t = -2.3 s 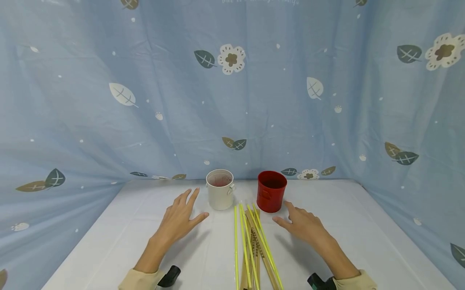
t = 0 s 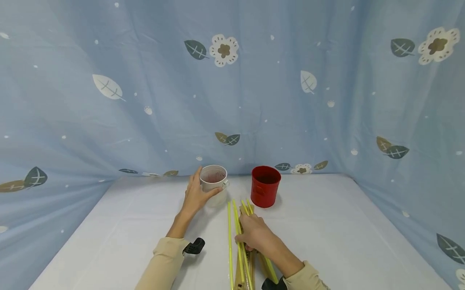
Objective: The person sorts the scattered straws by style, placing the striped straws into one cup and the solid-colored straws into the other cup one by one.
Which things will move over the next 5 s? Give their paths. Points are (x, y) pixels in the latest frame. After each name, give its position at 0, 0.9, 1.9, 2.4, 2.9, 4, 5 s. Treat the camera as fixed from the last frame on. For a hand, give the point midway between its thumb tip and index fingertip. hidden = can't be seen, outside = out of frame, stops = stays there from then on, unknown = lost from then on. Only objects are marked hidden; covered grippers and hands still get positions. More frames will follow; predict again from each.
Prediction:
yellow wrapped straw: (243, 248) (241, 244) (240, 226) (240, 216) (237, 201) (233, 173) (229, 141)
right hand: (236, 240) (234, 233) (235, 211) (236, 205) (234, 194) (231, 169) (226, 142)

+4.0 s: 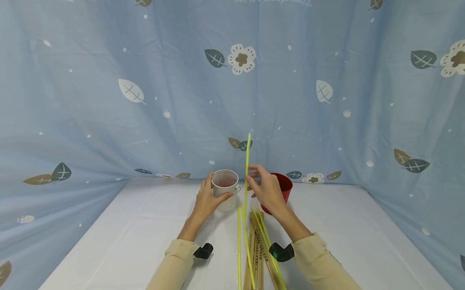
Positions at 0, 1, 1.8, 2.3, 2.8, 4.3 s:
yellow wrapped straw: (246, 177) (243, 146) (236, 143) (234, 150) (232, 157) (215, 161)
right hand: (244, 173) (240, 147) (233, 145) (231, 152) (229, 161) (226, 169)

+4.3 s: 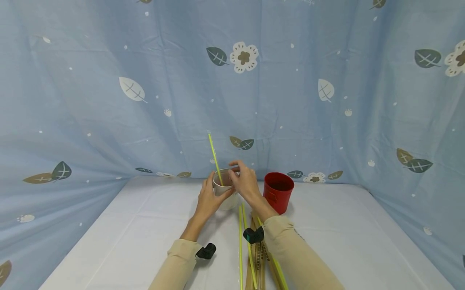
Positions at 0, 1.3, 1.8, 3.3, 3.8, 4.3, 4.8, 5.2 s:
right hand: (227, 168) (244, 182) (250, 195) (260, 221) stops

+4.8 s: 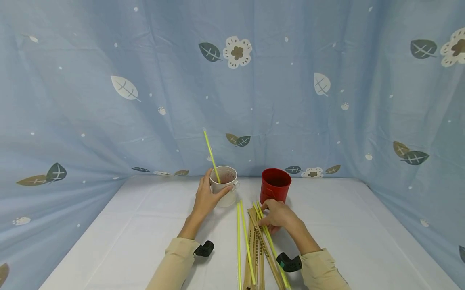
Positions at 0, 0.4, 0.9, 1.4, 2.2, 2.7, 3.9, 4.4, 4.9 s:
yellow wrapped straw: (272, 244) (272, 244) (273, 242) (271, 238) (272, 234) (272, 231) (264, 211) (258, 194) (252, 180)
right hand: (258, 219) (258, 218) (259, 216) (258, 214) (259, 211) (259, 208) (258, 188) (252, 174) (247, 161)

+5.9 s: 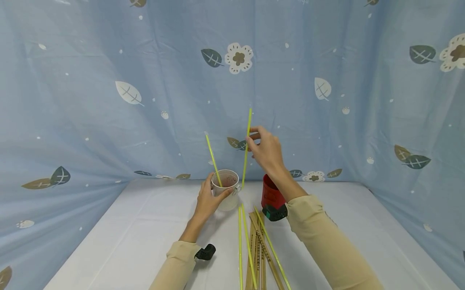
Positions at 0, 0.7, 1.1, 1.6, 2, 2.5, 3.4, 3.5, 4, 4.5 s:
yellow wrapped straw: (246, 149) (239, 145) (234, 156) (228, 161) (227, 163) (225, 163) (218, 161) stops
right hand: (245, 134) (238, 133) (232, 144) (225, 154) (224, 158) (222, 162) (224, 163) (224, 163) (228, 166) (235, 172)

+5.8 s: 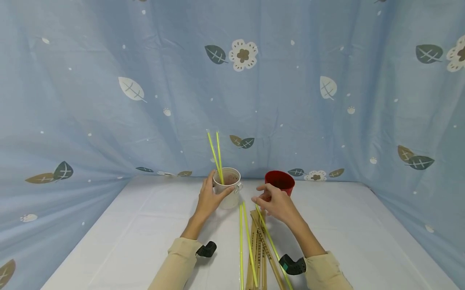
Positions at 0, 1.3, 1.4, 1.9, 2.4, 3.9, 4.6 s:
yellow wrapped straw: (274, 247) (274, 247) (274, 247) (275, 248) (275, 248) (277, 242) (276, 236)
right hand: (253, 197) (259, 222) (259, 222) (261, 223) (261, 223) (264, 220) (264, 214)

